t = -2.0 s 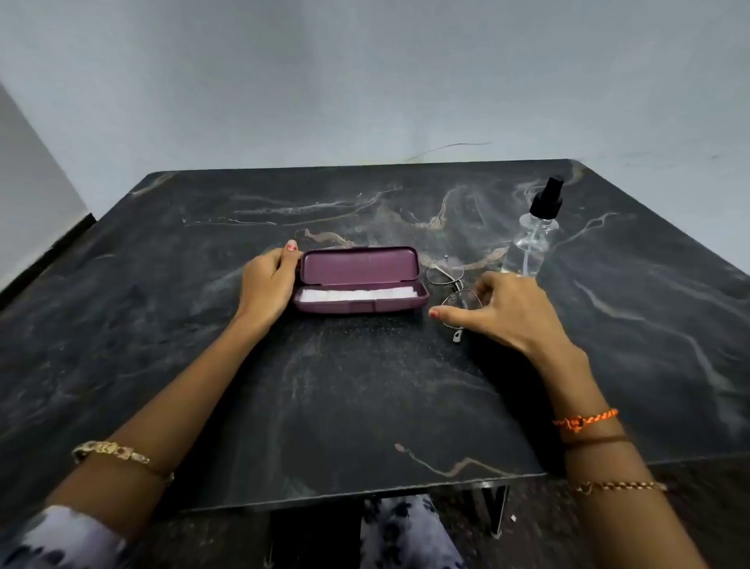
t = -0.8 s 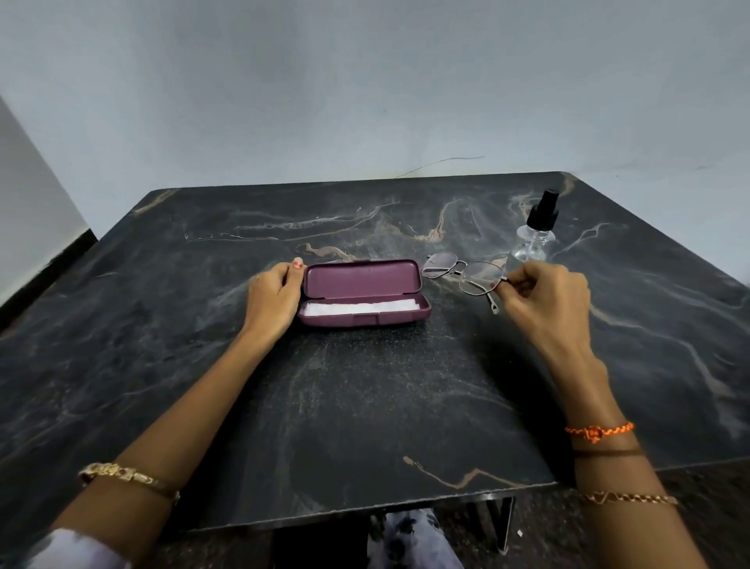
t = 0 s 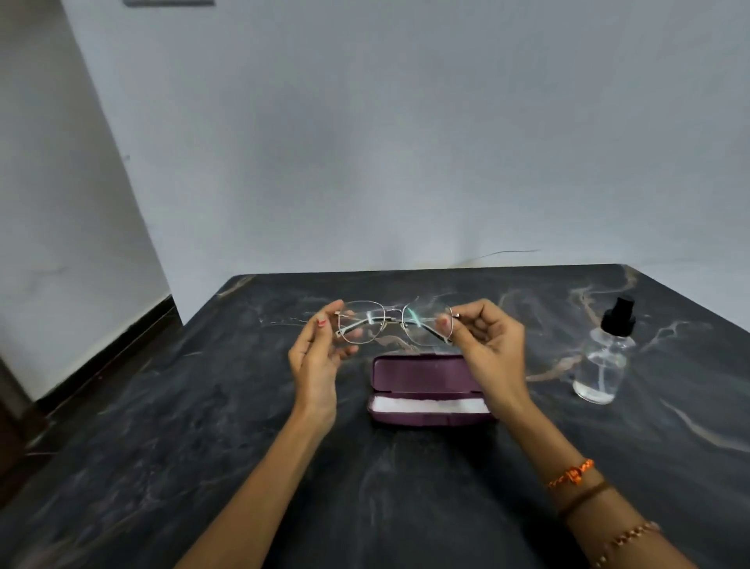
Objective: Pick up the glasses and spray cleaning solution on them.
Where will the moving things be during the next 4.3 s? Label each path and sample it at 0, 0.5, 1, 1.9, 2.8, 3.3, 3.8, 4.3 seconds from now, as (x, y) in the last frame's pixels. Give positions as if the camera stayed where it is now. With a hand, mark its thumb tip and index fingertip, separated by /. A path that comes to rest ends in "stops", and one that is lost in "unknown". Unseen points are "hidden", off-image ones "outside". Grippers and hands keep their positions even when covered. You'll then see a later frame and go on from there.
thin metal-framed glasses: (395, 319) (404, 328) (413, 326) (430, 334) (506, 268) (506, 264) (525, 284) (526, 287)
clear spray bottle with black nozzle: (606, 355) (606, 355) (606, 355) (606, 355) (606, 355) (606, 355) (595, 337) (568, 333)
left hand: (328, 317)/(343, 303) (346, 324)/(359, 315) (361, 325)/(367, 320) (370, 329)/(378, 324) (445, 263)/(458, 259) (454, 263)/(463, 258) (474, 283)/(482, 276) (479, 284)/(486, 280)
right hand: (435, 320)/(446, 320) (450, 327)/(457, 321) (455, 324)/(465, 313) (486, 317)/(487, 311) (568, 264)/(579, 241) (564, 317)/(604, 284) (567, 325)/(605, 279) (545, 321)/(561, 276)

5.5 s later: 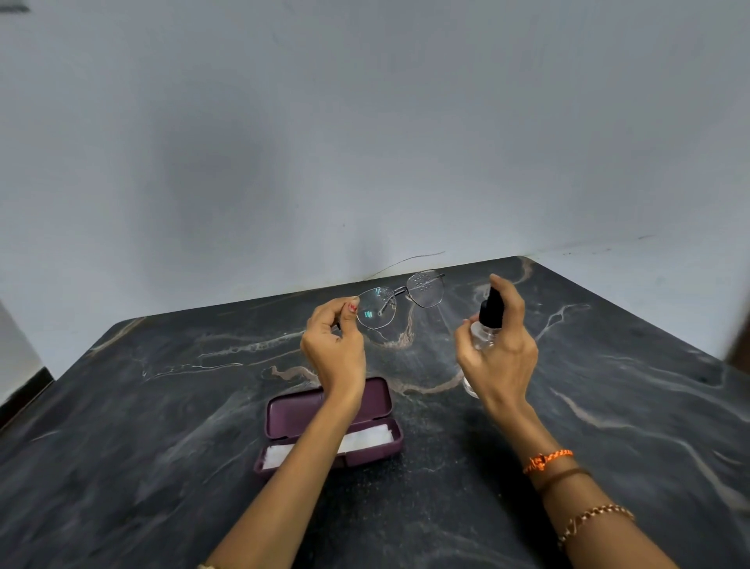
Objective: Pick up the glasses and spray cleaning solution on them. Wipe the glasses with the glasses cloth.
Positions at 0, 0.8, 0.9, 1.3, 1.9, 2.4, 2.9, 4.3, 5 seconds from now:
thin metal-framed glasses: (401, 293) (387, 303) (373, 302) (267, 332) (265, 349) (268, 354) (279, 356) (291, 360) (296, 356)
clear spray bottle with black nozzle: (483, 336) (480, 362) stops
white glasses cloth: (352, 442) (352, 442) (352, 442) (352, 442) (352, 442) (339, 442) (348, 413) (429, 353) (412, 341)
left hand: (350, 298)/(356, 295) (325, 308)/(331, 304) (311, 308)/(316, 305) (195, 353)/(205, 341) (193, 368)/(197, 357) (200, 365)/(202, 354) (213, 365)/(216, 353) (223, 371)/(222, 356) (227, 368)/(225, 354)
right hand: (467, 322)/(495, 276) (451, 331)/(515, 292) (451, 325)/(516, 283) (365, 380)/(362, 359) (367, 437)/(379, 425) (374, 430)/(384, 437) (370, 380)/(368, 390) (418, 328)/(422, 330) (409, 336)/(409, 339)

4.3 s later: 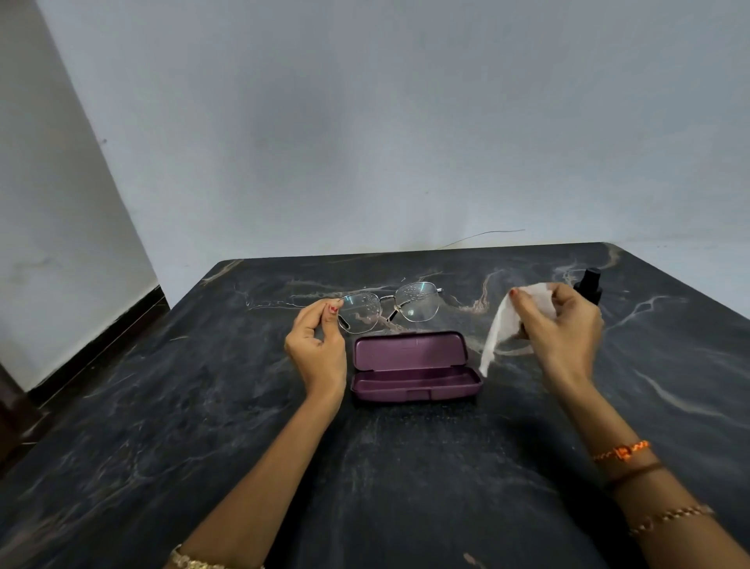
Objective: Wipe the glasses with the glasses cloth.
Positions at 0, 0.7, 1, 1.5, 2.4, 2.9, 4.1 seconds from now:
thin metal-framed glasses: (388, 302) (395, 297) (410, 304) (421, 309) (441, 314) (454, 318) (437, 313)
white glasses cloth: (511, 317) (493, 304) (473, 317) (465, 320) (464, 310) (477, 303) (471, 318)
left hand: (330, 303)/(332, 290) (336, 300)/(337, 287) (352, 302)/(354, 289) (362, 308)/(366, 296) (385, 316)/(389, 307) (396, 319)/(399, 315) (379, 303)/(381, 308)
right hand: (511, 288)/(514, 290) (499, 294)/(498, 297) (476, 303)/(472, 305) (502, 292)/(453, 302) (474, 312)/(459, 302) (491, 302)/(477, 294) (469, 314)/(457, 302)

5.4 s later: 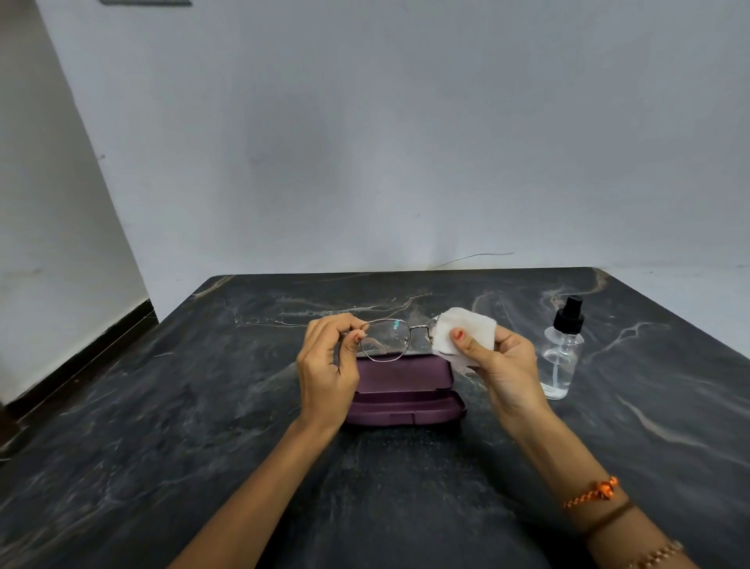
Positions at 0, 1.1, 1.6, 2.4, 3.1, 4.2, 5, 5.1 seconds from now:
thin metal-framed glasses: (418, 328) (431, 341) (422, 339) (437, 336) (430, 329) (449, 341) (441, 338) (448, 337)
white glasses cloth: (463, 333) (466, 334) (457, 346) (481, 334) (469, 335) (497, 331) (483, 335) (485, 332)
left hand: (357, 324)/(361, 324) (372, 335)/(376, 335) (370, 327)/(371, 331) (380, 337)/(386, 338) (367, 327)/(374, 318) (392, 342)/(395, 339) (378, 338)/(387, 331) (393, 341)/(397, 334)
right hand: (455, 335)/(453, 318) (456, 332)/(450, 311) (441, 349)/(441, 333) (481, 318)/(475, 319) (456, 323)/(454, 324) (493, 313)/(486, 318) (479, 319)/(475, 320) (469, 323)/(476, 318)

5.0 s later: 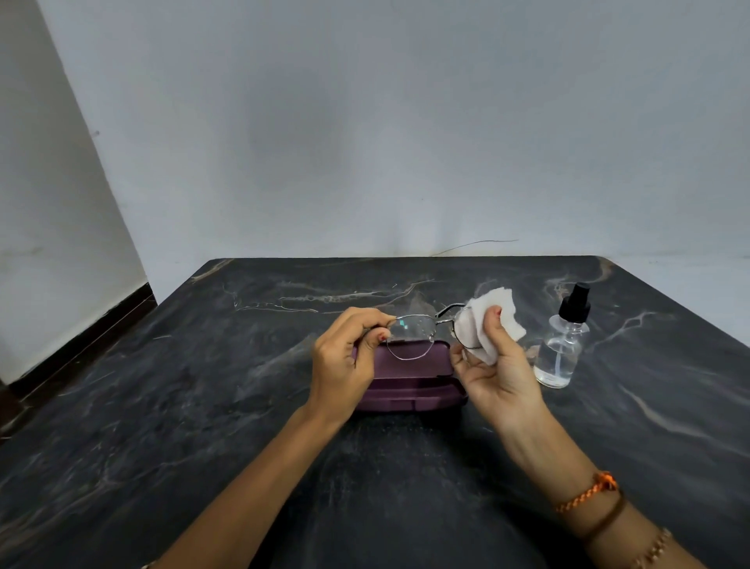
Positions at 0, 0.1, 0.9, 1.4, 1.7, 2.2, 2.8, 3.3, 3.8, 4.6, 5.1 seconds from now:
thin metal-framed glasses: (444, 324) (451, 324) (450, 327) (441, 325) (444, 320) (422, 310) (383, 272) (407, 293) (428, 295) (453, 313) (454, 308)
white glasses cloth: (486, 321) (489, 319) (487, 314) (476, 325) (482, 323) (478, 318) (431, 319) (411, 331) (416, 327) (423, 328) (416, 327)
left hand: (380, 323)/(389, 317) (395, 326)/(399, 319) (391, 326)/(396, 323) (383, 320)/(390, 321) (383, 323)/(387, 322) (357, 310)/(369, 306) (336, 303)/(342, 299) (357, 315)/(363, 310) (377, 324)/(386, 314) (383, 322)/(390, 308) (384, 323)/(389, 307)
right hand: (483, 305)/(479, 306) (473, 309)/(480, 304) (470, 307)/(470, 305) (455, 321)/(465, 307) (466, 311)/(464, 296) (472, 305)/(462, 306) (443, 302)/(427, 304) (427, 314)/(401, 306) (408, 320)/(398, 308) (418, 316)/(407, 309) (403, 329)/(404, 317)

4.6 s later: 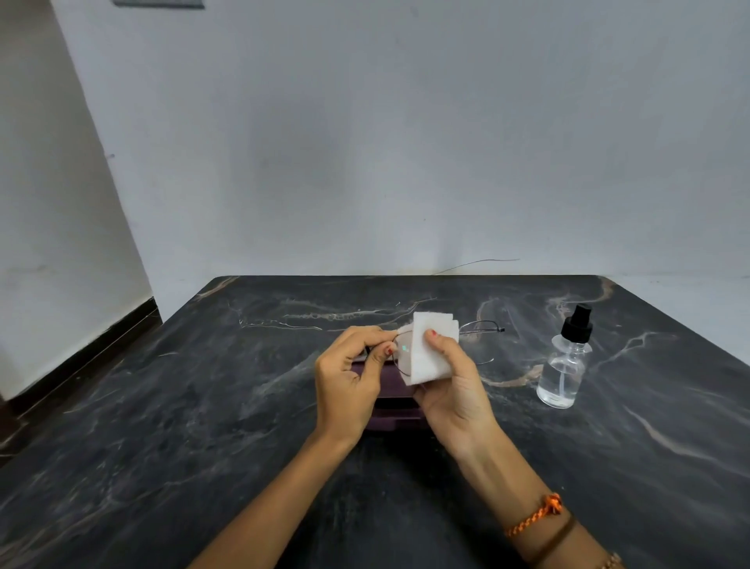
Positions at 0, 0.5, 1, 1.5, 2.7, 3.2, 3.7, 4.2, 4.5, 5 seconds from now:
thin metal-framed glasses: (457, 333) (458, 328) (461, 311) (459, 332) (460, 332) (466, 315) (464, 330) (462, 316) (471, 312) (459, 316)
left hand: (389, 342)/(395, 328) (389, 343)/(395, 327) (401, 348)/(404, 332) (394, 347)/(400, 341) (394, 342)/(400, 336) (399, 337)/(404, 328) (406, 347)/(408, 349) (393, 332)/(398, 324) (396, 340)/(400, 329) (398, 343)/(403, 330)
right hand: (423, 335)/(412, 328) (408, 349)/(409, 337) (430, 330)/(428, 329) (406, 351)/(406, 334) (404, 353)/(405, 344) (426, 327)/(427, 326) (403, 348)/(410, 335) (420, 336)/(416, 330) (429, 332)/(419, 322) (402, 350)/(407, 339)

